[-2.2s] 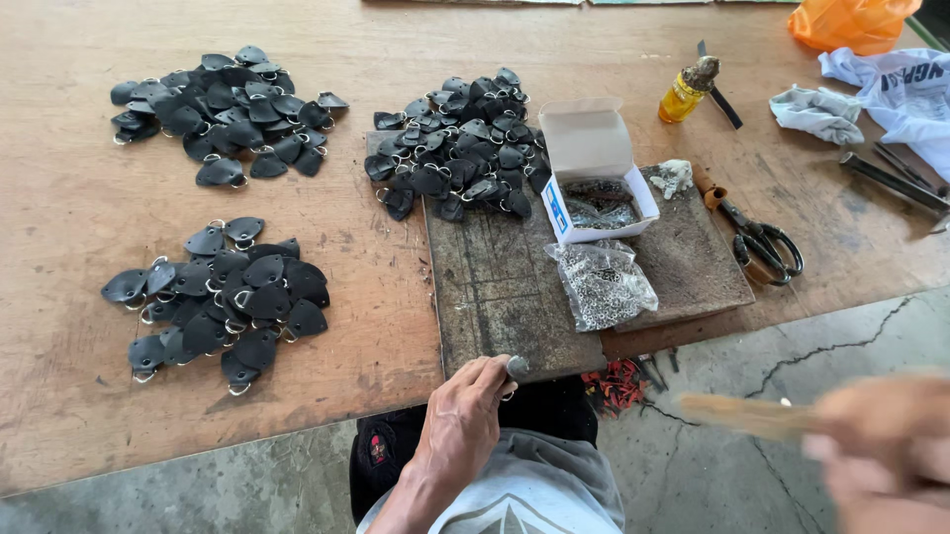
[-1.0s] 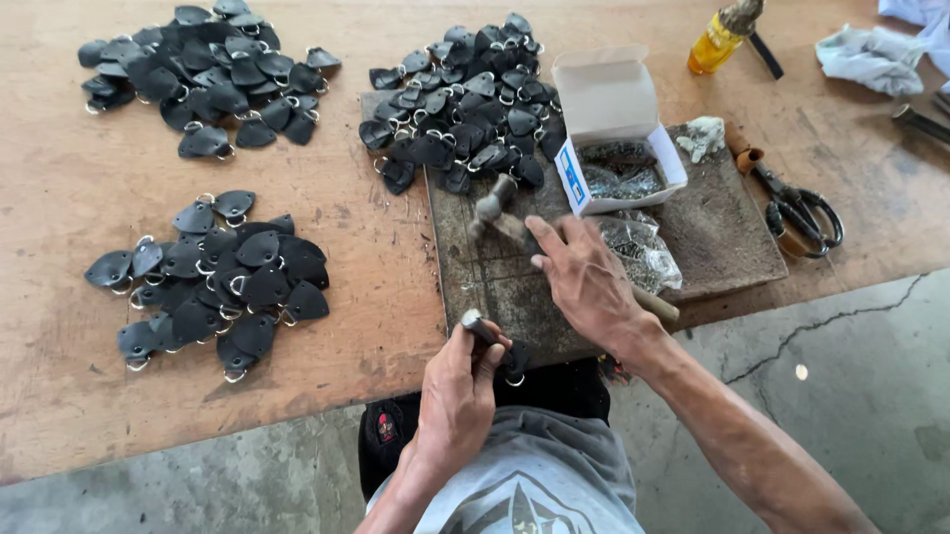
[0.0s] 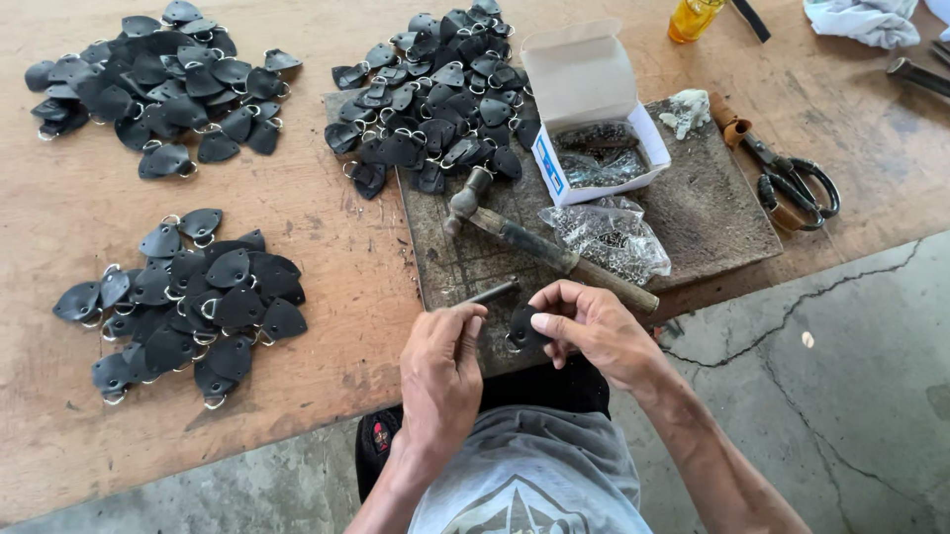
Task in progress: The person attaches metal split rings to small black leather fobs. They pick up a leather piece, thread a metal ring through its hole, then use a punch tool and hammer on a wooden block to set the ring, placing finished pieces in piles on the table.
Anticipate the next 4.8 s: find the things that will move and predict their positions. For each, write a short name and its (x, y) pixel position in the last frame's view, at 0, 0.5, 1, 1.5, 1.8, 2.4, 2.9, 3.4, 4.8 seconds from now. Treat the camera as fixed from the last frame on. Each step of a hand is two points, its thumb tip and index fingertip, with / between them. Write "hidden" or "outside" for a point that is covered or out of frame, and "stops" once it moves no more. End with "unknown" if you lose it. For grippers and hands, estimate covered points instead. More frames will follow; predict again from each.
black leather fob with ring: (525, 328) (516, 317) (510, 343) (504, 342) (462, 323) (245, 300) (245, 300) (245, 300) hidden
black leather fob with ring: (368, 179) (368, 179) (368, 179) (368, 179) (368, 179) (368, 179) (368, 179) (375, 202) (514, 261)
left hand: (475, 316)/(479, 306) (505, 337)/(504, 321) (491, 342)/(488, 327) (493, 347)/(492, 318) (473, 344)/(469, 318) (387, 373)/(385, 354) (349, 308)/(338, 290) (382, 230)/(367, 189) (522, 290)/(535, 262)
right hand: (536, 321)/(532, 313) (527, 307)/(522, 303) (530, 350)/(524, 347) (527, 345)/(520, 337) (497, 338)/(488, 317) (386, 311)/(363, 288) (419, 323)/(399, 290) (479, 351)/(466, 334) (619, 295)/(615, 278)

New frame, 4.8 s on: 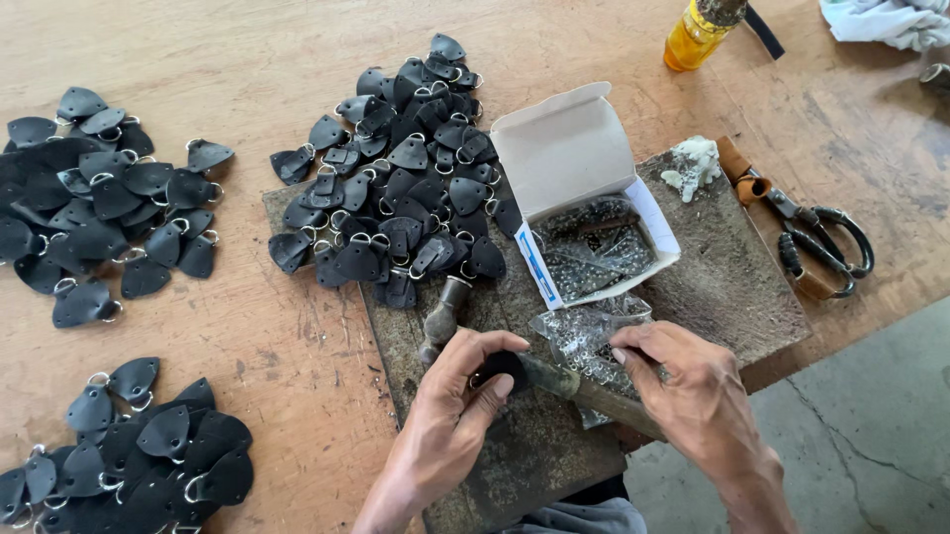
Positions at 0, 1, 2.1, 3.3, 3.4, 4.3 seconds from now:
black leather fob with ring: (500, 371) (513, 380) (506, 437) (535, 354) (532, 345) (527, 334)
left hand: (513, 381)/(526, 344) (507, 397)/(509, 370) (527, 444)/(530, 427) (531, 370)/(526, 363) (524, 366)/(521, 358) (517, 361)/(520, 354)
right hand: (622, 359)/(617, 339) (618, 357)/(614, 339) (555, 430)/(559, 393) (607, 289)/(609, 279) (601, 263)/(604, 258) (587, 284)/(586, 277)

